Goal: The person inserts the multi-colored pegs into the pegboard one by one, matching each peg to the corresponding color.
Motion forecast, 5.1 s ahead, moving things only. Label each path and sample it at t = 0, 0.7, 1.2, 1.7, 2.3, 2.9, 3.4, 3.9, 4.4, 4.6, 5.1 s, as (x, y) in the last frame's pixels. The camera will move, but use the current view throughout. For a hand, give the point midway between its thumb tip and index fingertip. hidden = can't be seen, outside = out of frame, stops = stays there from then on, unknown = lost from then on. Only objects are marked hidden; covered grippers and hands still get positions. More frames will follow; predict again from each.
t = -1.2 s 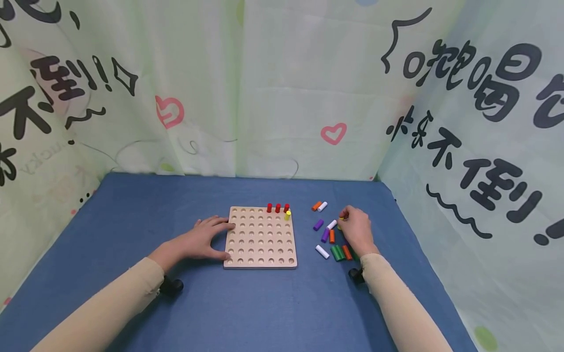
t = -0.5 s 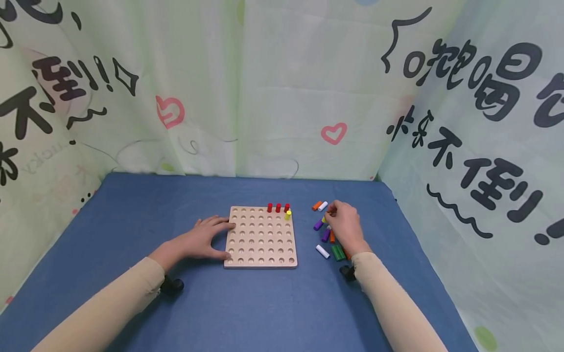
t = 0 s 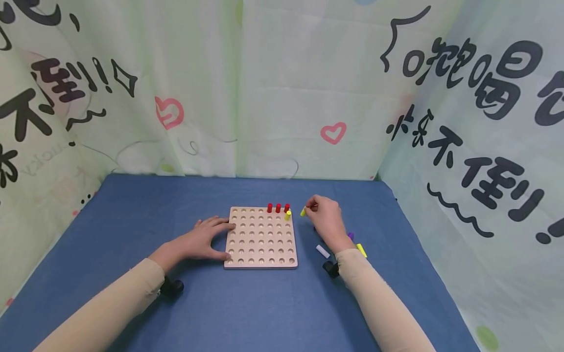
yellow peg: (303, 212) (283, 213) (280, 214) stops
right hand: (313, 207) (293, 206) (289, 207) (287, 210) (287, 213) (291, 211) (305, 216) (322, 221) (344, 229) (352, 233) (368, 248)

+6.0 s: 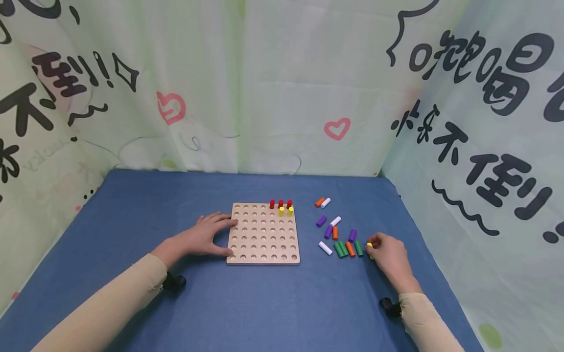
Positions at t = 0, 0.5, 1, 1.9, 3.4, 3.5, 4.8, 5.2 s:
yellow peg: (369, 246) (363, 242) (349, 238) (317, 223) (278, 208) (277, 207) (273, 213) (272, 212)
right hand: (372, 244) (366, 238) (356, 230) (327, 218) (290, 207) (289, 207) (281, 207) (280, 207)

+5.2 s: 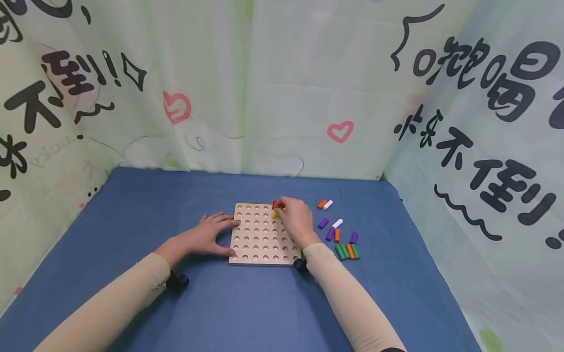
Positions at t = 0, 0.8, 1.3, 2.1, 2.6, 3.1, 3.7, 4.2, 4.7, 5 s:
purple peg: (354, 238) (354, 238) (354, 238) (354, 238) (354, 238) (358, 234) (354, 228) (341, 220) (320, 213) (303, 217)
right hand: (283, 208) (288, 209) (304, 213) (342, 226) (358, 234) (361, 234) (356, 228) (343, 220) (323, 215) (310, 214)

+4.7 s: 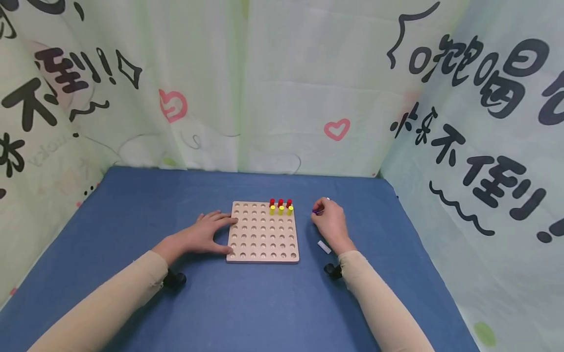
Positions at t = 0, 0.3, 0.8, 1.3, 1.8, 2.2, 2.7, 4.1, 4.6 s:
purple peg: (316, 210) (300, 214) (291, 219) stops
right hand: (320, 212) (307, 212) (300, 214) (296, 217) (296, 217) (296, 216) (297, 219) (322, 224) (317, 223)

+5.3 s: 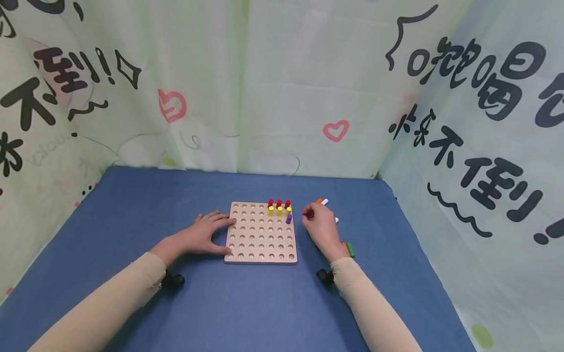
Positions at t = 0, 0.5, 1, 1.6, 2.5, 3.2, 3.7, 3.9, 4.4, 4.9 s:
purple peg: (308, 215) (293, 212) (282, 215) stops
right hand: (311, 215) (301, 208) (292, 211) (289, 214) (287, 215) (292, 216) (312, 221) (322, 226) (333, 233) (336, 226)

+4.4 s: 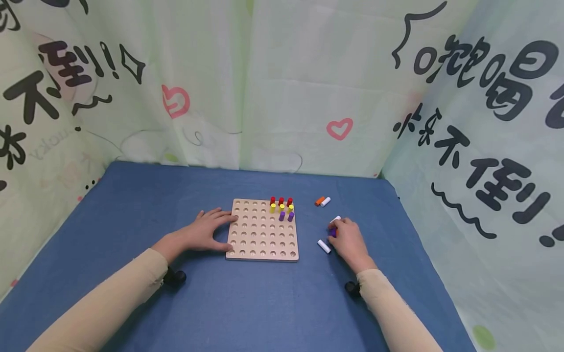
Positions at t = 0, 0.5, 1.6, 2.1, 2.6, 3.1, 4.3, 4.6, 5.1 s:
purple peg: (332, 233) (333, 228) (317, 219) (306, 211) (297, 206) (285, 207) (274, 215) stops
right hand: (335, 231) (338, 225) (324, 217) (311, 210) (302, 206) (290, 206) (280, 212) (280, 212) (285, 213)

